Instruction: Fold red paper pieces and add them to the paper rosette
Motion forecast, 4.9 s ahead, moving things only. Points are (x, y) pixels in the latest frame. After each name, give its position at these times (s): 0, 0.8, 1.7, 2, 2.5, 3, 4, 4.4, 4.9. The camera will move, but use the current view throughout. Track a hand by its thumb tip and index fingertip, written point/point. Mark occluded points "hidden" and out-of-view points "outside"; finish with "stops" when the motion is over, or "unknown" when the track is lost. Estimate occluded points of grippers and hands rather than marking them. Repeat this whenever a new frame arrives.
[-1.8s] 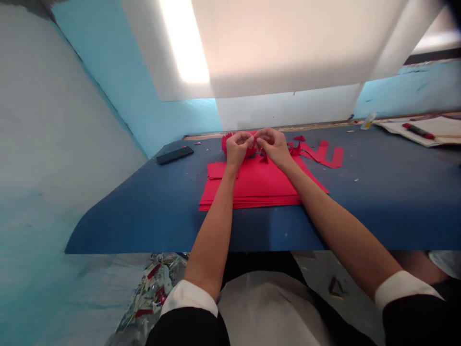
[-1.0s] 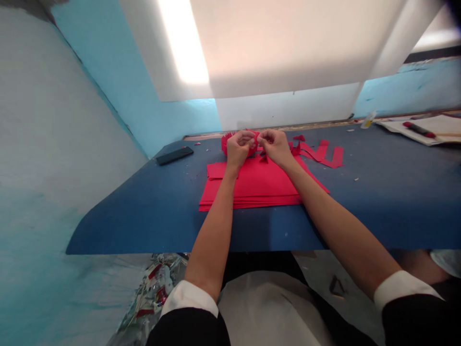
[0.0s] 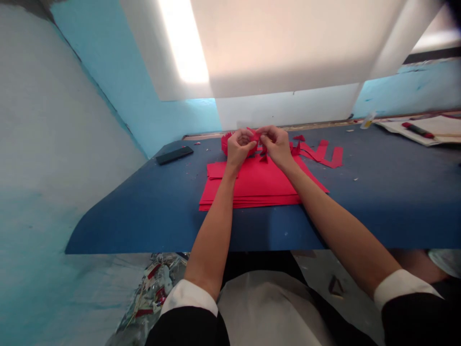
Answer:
left hand: (261, 139)/(251, 138) (252, 127)/(247, 138) (258, 137)/(251, 142) (259, 137)/(250, 142) (262, 137)/(246, 137) (256, 138)/(252, 134) (256, 137)/(253, 135) (255, 137)/(253, 139) (263, 134)/(253, 134)
right hand: (257, 136)/(256, 134) (251, 136)/(255, 135) (254, 138)/(256, 140) (253, 137)/(256, 139) (251, 136)/(260, 132) (258, 131)/(265, 129) (254, 134)/(259, 135) (259, 129)/(259, 138) (252, 135)/(258, 135)

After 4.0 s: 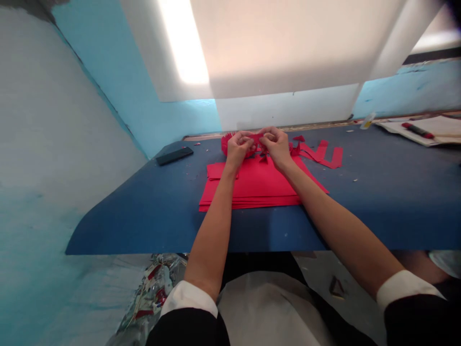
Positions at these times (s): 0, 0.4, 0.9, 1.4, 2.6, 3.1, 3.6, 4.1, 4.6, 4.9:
left hand: (256, 137)/(252, 136) (255, 138)/(252, 140) (262, 134)/(253, 135) (258, 134)/(252, 135) (258, 142)/(255, 151) (256, 142)/(257, 152) (249, 133)/(248, 148) (251, 137)/(249, 147) (257, 136)/(254, 144) (254, 130)/(253, 138)
right hand: (254, 135)/(258, 136) (258, 130)/(259, 139) (252, 136)/(257, 135) (252, 138)/(257, 139) (256, 136)/(261, 142) (255, 136)/(258, 142) (250, 140)/(258, 146) (248, 142)/(259, 148) (251, 137)/(262, 147) (253, 138)/(263, 147)

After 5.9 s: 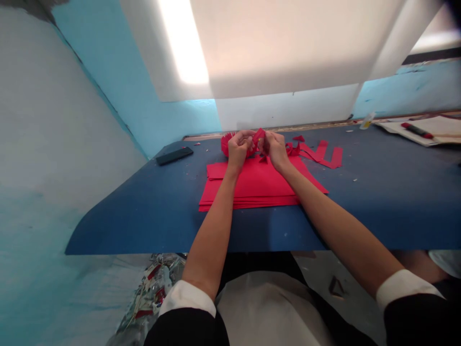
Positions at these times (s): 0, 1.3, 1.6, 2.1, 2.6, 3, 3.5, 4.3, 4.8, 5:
left hand: (254, 133)/(254, 135) (258, 138)/(255, 138) (260, 141)/(258, 137) (259, 138)/(256, 138) (259, 139)/(255, 142) (259, 136)/(255, 141) (257, 134)/(254, 140) stops
right hand: (261, 123)/(262, 144) (254, 138)/(256, 136) (257, 133)/(260, 130) (254, 136)/(258, 134) (256, 138)/(259, 137) (255, 140)/(259, 139) (257, 142)/(256, 142) (252, 139)/(256, 140) (256, 143)/(257, 144) (258, 144)/(259, 146)

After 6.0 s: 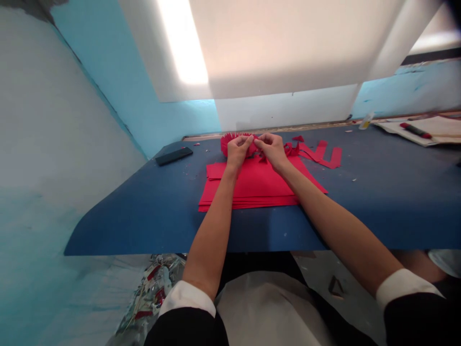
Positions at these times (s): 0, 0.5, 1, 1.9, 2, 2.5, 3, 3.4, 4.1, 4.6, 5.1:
left hand: (257, 132)/(253, 141) (260, 134)/(255, 141) (259, 133)/(254, 141) (258, 135)/(251, 142) (258, 135)/(251, 142) (265, 140)/(259, 144) (264, 139)/(258, 142) (261, 136)/(253, 139) (259, 141)/(258, 139) (258, 139)/(249, 139) (257, 142)/(243, 137)
right hand: (250, 139)/(258, 144) (258, 134)/(262, 140) (254, 136)/(260, 141) (250, 139)/(257, 143) (251, 139)/(257, 143) (258, 137)/(263, 141) (257, 133)/(263, 139) (252, 140)/(257, 142) (256, 129)/(257, 140) (249, 140)/(253, 138) (248, 135)/(257, 145)

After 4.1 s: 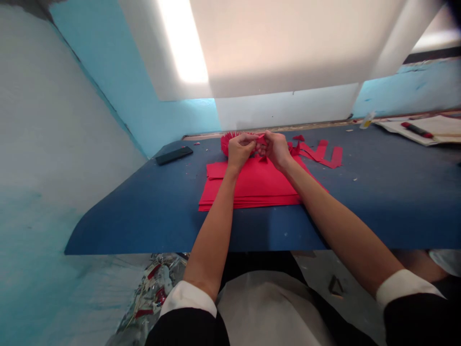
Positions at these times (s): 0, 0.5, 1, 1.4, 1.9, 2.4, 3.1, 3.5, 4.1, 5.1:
left hand: (260, 140)/(259, 139) (259, 138)/(249, 139) (257, 141)/(243, 137) (256, 142)/(246, 136) (259, 137)/(246, 137) (258, 143)/(250, 140) (262, 143)/(252, 142) (258, 140)/(247, 139) (257, 133)/(252, 139) (257, 135)/(251, 137)
right hand: (257, 129)/(257, 139) (249, 140)/(253, 137) (248, 135)/(257, 144) (249, 138)/(259, 143) (250, 137)/(258, 143) (251, 140)/(258, 143) (250, 141)/(260, 146) (254, 132)/(261, 145) (253, 136)/(258, 138) (251, 138)/(256, 137)

